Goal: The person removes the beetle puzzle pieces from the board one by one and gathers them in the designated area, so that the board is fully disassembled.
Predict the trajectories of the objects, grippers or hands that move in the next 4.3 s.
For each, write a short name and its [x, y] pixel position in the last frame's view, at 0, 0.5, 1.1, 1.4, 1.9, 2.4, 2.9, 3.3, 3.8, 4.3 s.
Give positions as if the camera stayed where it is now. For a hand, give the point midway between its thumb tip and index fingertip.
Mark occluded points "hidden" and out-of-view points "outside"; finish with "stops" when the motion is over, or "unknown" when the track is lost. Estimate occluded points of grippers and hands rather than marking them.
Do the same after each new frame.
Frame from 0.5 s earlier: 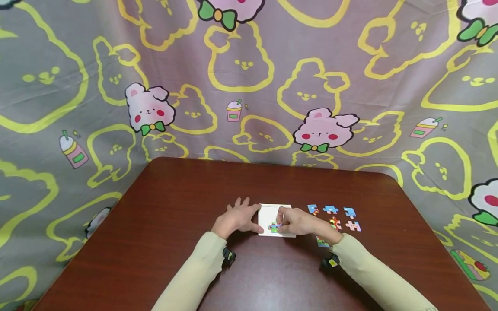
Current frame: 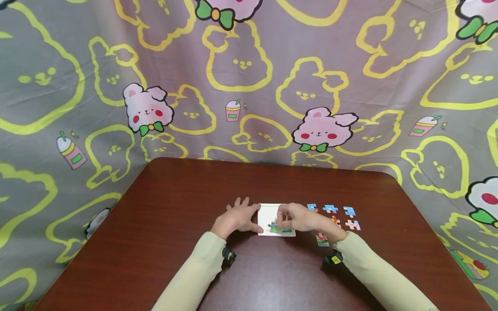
green and blue edge puzzle piece: [275, 227] [288, 225] [319, 231] [328, 234] [338, 242] stops
right hand: [279, 226] [295, 223] [322, 230] [332, 232] [340, 240] [343, 240] [316, 228] [294, 227] [288, 231] [287, 225]

